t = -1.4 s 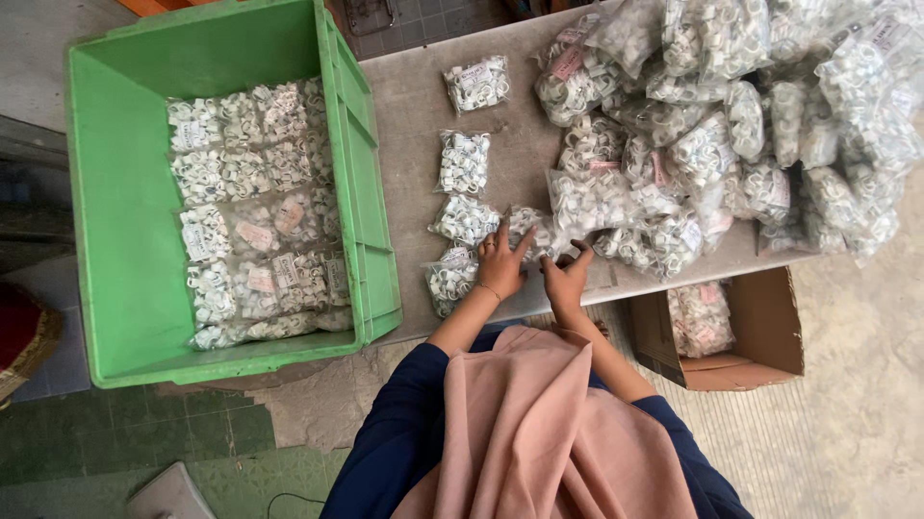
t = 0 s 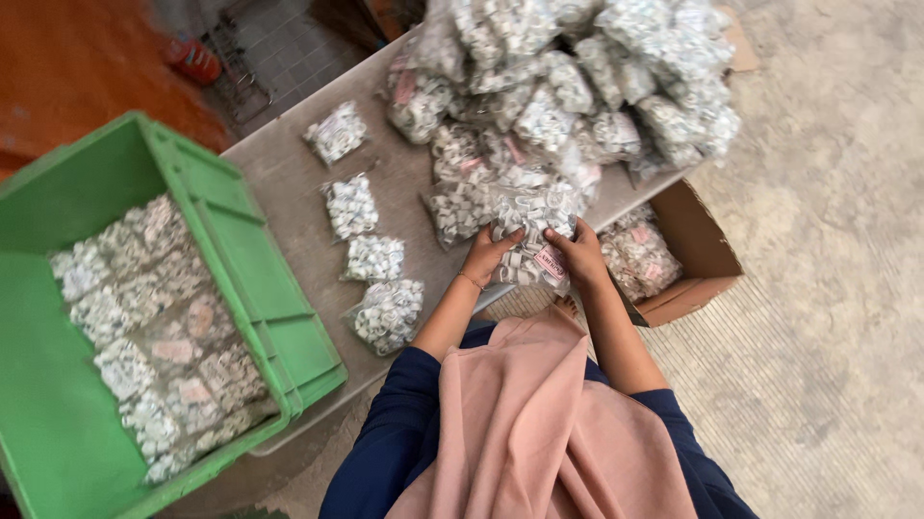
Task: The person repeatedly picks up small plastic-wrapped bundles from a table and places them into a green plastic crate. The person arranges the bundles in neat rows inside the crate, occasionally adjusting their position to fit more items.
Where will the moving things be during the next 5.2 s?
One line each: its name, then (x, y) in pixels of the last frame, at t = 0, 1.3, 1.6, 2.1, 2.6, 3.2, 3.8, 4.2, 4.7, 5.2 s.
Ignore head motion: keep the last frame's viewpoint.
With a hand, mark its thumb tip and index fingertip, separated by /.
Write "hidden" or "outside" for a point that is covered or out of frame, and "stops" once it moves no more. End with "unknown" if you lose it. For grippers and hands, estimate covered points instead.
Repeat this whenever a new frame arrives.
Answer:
clear bag of white clips, pink label: (531, 251) (693, 255) (675, 248) (658, 254) (658, 254) (658, 254) (658, 254) (658, 254) (658, 254) hidden
clear bag of white clips, white label: (553, 203) (553, 203) (553, 203) (553, 203) (553, 203) (547, 203) (467, 196) (423, 227) (409, 239) (389, 240)
left hand: (537, 229)/(527, 214) (824, 246)/(812, 196) (798, 253)/(814, 189) (760, 268)/(772, 206) (690, 223)/(680, 165) (558, 213)/(532, 176) (463, 188)/(453, 175) (421, 242)/(412, 238) (390, 259)/(381, 271) (358, 279)/(356, 299)
right hand: (529, 230)/(543, 216) (793, 241)/(832, 220) (781, 242)/(831, 239) (750, 248)/(792, 238) (669, 204)/(696, 186) (558, 199)/(570, 208) (459, 219)/(474, 204) (416, 244)/(418, 220) (390, 267)/(395, 235) (380, 244)/(380, 217)

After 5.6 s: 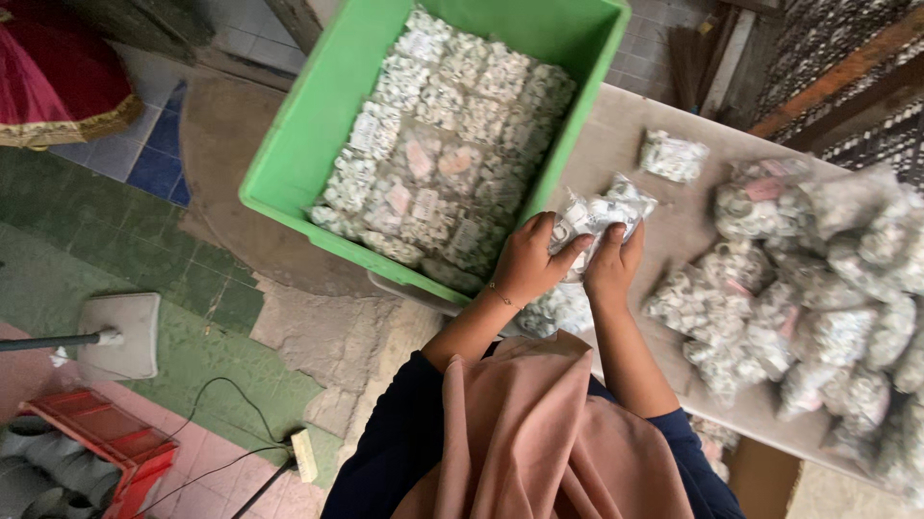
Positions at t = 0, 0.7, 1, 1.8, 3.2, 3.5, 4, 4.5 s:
clear bag of white clips, white label: (595, 219) (416, 159) (405, 135) (428, 7) (426, 24) (424, 19) (429, 34) (429, 34)
left hand: (592, 244)/(562, 236) (389, 149)/(379, 160) (382, 131)/(376, 114) (417, 30)/outside (420, 66)/(423, 9) (422, 63)/(424, 3) (439, 74)/(445, 18) (574, 140)/(626, 81)
right hand: (623, 226)/(631, 201) (419, 144)/(422, 153) (391, 116)/(413, 120) (411, 25)/outside (411, 42)/(425, 9) (407, 37)/(420, 0) (434, 74)/(447, 29) (578, 140)/(616, 89)

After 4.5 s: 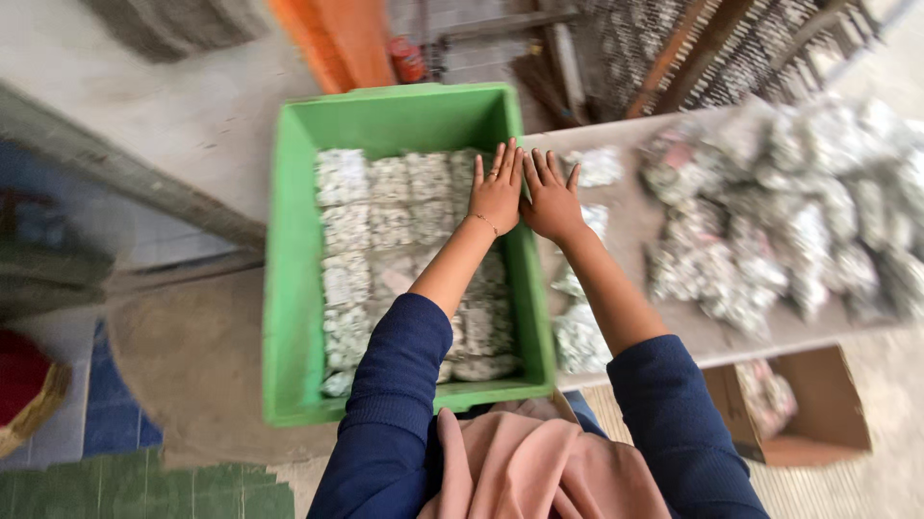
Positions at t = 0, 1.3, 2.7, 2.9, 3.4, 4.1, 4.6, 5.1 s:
clear bag of white clips, pink label: (679, 271) (659, 273) (788, 398) (814, 418) (880, 378) (851, 369) (754, 395) (754, 395)
clear bag of white clips, pink label: (739, 300) (739, 300) (739, 300) (739, 300) (739, 300) (739, 300) (739, 300) (722, 289)
left hand: (511, 203)/(526, 144) (722, 297)/(737, 250) (889, 424)/(838, 378) (921, 450)/(872, 396) outside outside (890, 338)/outside (770, 329)/(777, 276)
right hand: (515, 202)/(521, 152) (727, 290)/(728, 253) (853, 409)/(877, 401) (891, 421)/(902, 424) outside outside outside (754, 287)/(775, 295)

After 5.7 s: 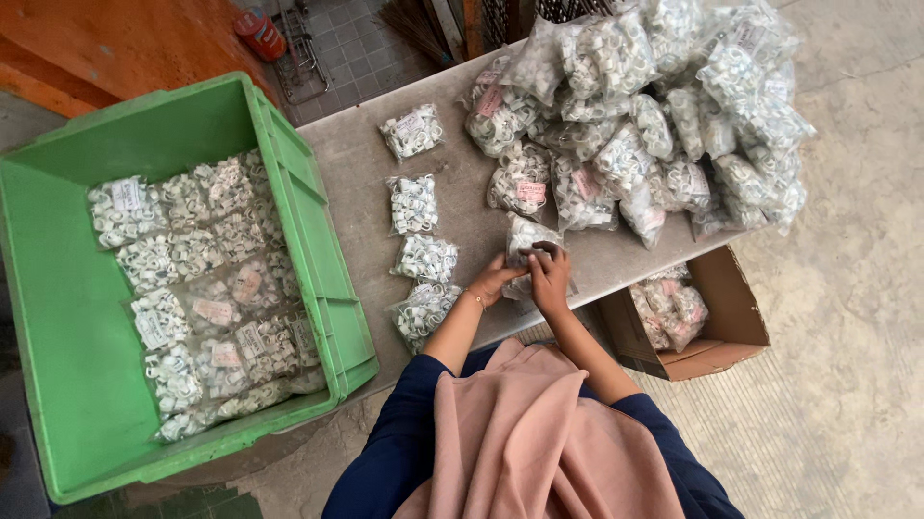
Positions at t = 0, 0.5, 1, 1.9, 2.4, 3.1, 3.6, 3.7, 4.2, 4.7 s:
clear bag of white clips, pink label: (531, 248) (534, 257) (601, 262) (679, 323) (672, 310) stops
clear bag of white clips, pink label: (582, 193) (582, 193) (582, 193) (582, 193) (582, 193) (582, 193) (582, 193) (572, 186) (558, 240) (557, 242)
left hand: (544, 265)/(535, 243) (530, 264)/(532, 235) (650, 249)/(628, 241) (819, 316)/(777, 280) (788, 318)/(809, 275) (751, 267)/(787, 240) (580, 241)/(595, 186) (567, 253)/(588, 193) (560, 236)/(516, 212) (578, 228)/(557, 213)
right hand: (528, 252)/(516, 248) (538, 259)/(546, 231) (625, 264)/(656, 244) (797, 306)/(816, 317) (777, 296)/(808, 296) (742, 262)/(792, 250) (584, 208)/(607, 164) (564, 218)/(581, 175) (575, 238)/(603, 221) (565, 234)/(591, 214)

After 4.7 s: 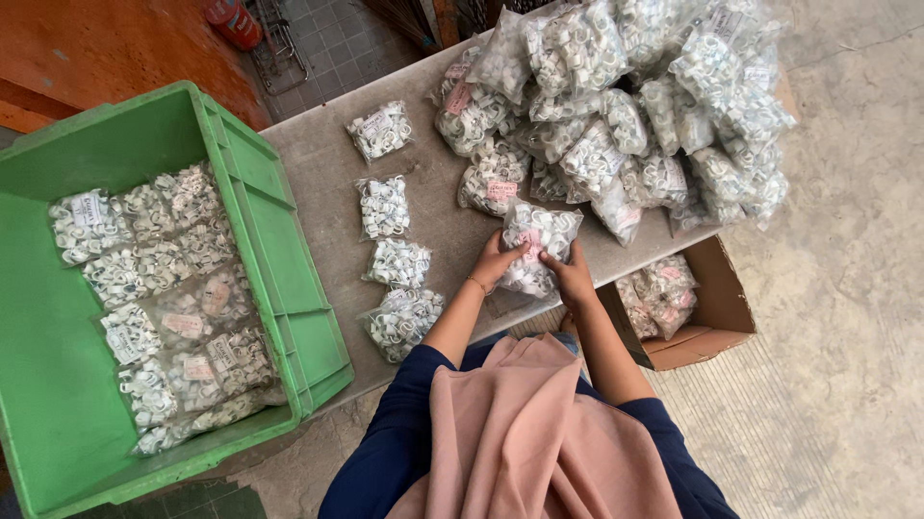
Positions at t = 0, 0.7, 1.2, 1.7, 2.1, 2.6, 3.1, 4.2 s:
clear bag of white clips, pink label: (536, 245) (630, 295) (696, 335) (663, 307) stops
clear bag of white clips, pink label: (494, 177) (494, 177) (494, 177) (494, 177) (494, 177) (494, 177) (494, 174) (563, 234)
left hand: (543, 245)/(525, 227) (701, 302)/(668, 274) (818, 364)/(805, 303) (794, 368)/(823, 317) (731, 315)/(762, 260) (556, 235)/(549, 190) (493, 194)/(480, 156) (586, 232)/(566, 213)
right hand: (531, 251)/(560, 227) (688, 300)/(717, 304) (799, 351)/(841, 357) (778, 343)/(810, 347) (724, 295)/(754, 285) (546, 230)/(567, 203) (479, 171)/(511, 151) (576, 229)/(605, 205)

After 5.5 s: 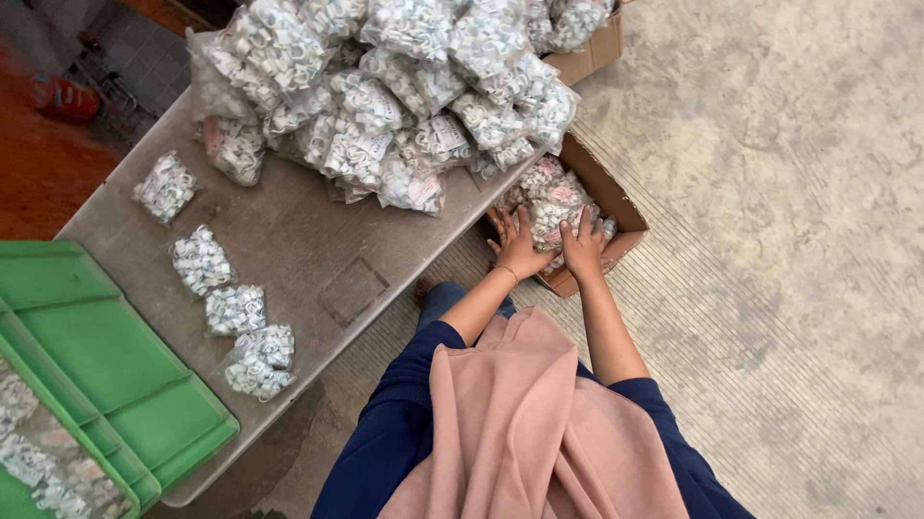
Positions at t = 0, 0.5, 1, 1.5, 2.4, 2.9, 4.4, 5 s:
clear bag of white clips, pink label: (554, 221) (535, 219) (535, 219) (535, 219) (535, 219) (535, 219) hidden hidden
clear bag of white clips, white label: (357, 151) (357, 151) (364, 153) (366, 159) (370, 237) (312, 331) (21, 458) outside
left hand: (568, 254)/(524, 200) (497, 209)/(449, 166) (361, 148)/(328, 122) (354, 154)/(319, 139) (341, 249)/(340, 250) (276, 374)/(273, 366) outside outside
right hand: (559, 214)/(585, 199) (485, 191)/(505, 169) (356, 145)/(385, 140) (337, 142)/(381, 144) (354, 234)/(364, 225) (278, 353)/(284, 333) outside outside

